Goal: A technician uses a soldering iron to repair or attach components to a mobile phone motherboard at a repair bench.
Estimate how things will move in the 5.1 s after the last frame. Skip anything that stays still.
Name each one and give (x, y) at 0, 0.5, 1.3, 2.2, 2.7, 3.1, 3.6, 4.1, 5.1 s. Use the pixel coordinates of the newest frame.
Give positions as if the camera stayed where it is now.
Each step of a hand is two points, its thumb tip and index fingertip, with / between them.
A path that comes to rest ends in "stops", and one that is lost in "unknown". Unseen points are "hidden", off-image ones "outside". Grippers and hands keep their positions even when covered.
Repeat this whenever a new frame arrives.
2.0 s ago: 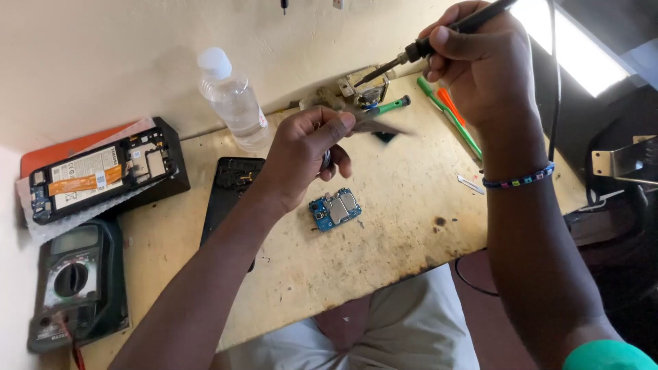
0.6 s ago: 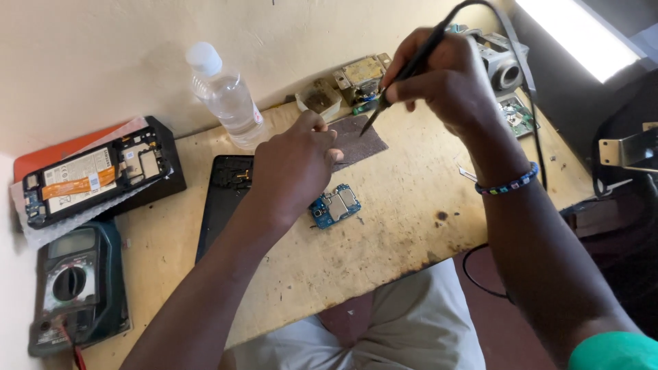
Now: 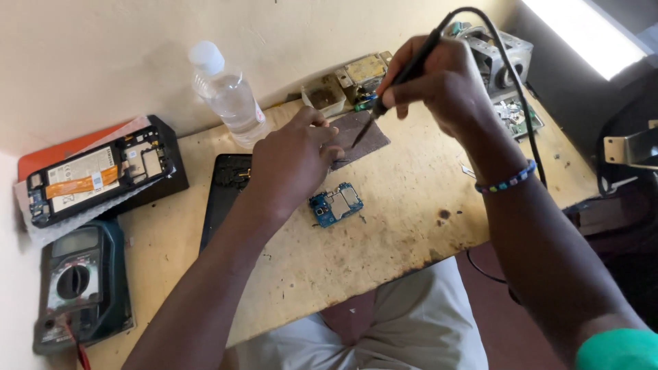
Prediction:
black soldering iron: (399, 82) (414, 68) (439, 36) (419, 75) (398, 103) (395, 107) (396, 111) stops
bundle of thin solder wire: hidden hidden hidden (304, 142) (307, 173) stops
left hand: (338, 144)/(335, 137) (339, 148)/(338, 139) (340, 150)/(338, 134) (342, 150)/(336, 154) (323, 184)/(322, 193) (324, 179)/(328, 186) (326, 183)/(323, 192) stops
right hand: (388, 100)/(397, 85) (400, 83)/(410, 70) (451, 16)/(453, 23) (419, 90)/(418, 74) (387, 122)/(390, 105) (378, 127)/(384, 114) (374, 125)/(383, 118) (371, 128)/(380, 121) (372, 131)/(381, 125)

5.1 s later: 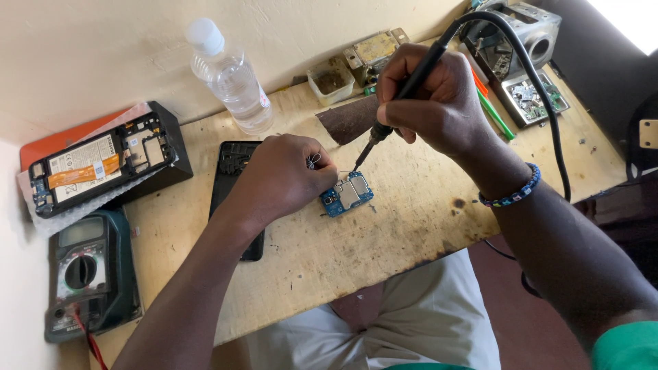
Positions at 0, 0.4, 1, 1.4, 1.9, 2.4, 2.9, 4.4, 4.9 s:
right hand: (380, 114)/(389, 108) (378, 113)/(388, 105) (374, 112)/(387, 109) (378, 105)/(383, 95) (379, 112)/(393, 100) (380, 117)/(390, 110) stops

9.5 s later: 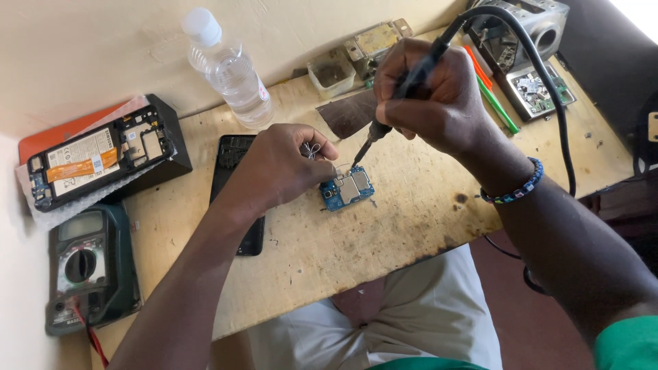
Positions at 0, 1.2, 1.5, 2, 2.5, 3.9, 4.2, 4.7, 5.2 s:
black soldering iron: (403, 91) (406, 91) (406, 91) (413, 87) (384, 106) (374, 109) (373, 111) (376, 108) (370, 113)
bundle of thin solder wire: (311, 150) (312, 151) (312, 151) (306, 150) (280, 159) stops
left hand: (329, 170)/(334, 165) (329, 171)/(335, 166) (330, 171)/(336, 166) (325, 173)/(330, 164) (292, 185)/(301, 180) stops
right hand: (379, 109)/(390, 104) (382, 109)/(394, 102) (383, 110)/(392, 102) (386, 103)/(400, 97) (357, 121)/(371, 109) (350, 127)/(360, 116) (348, 131)/(356, 117) (350, 126)/(363, 115) (345, 130)/(358, 119)

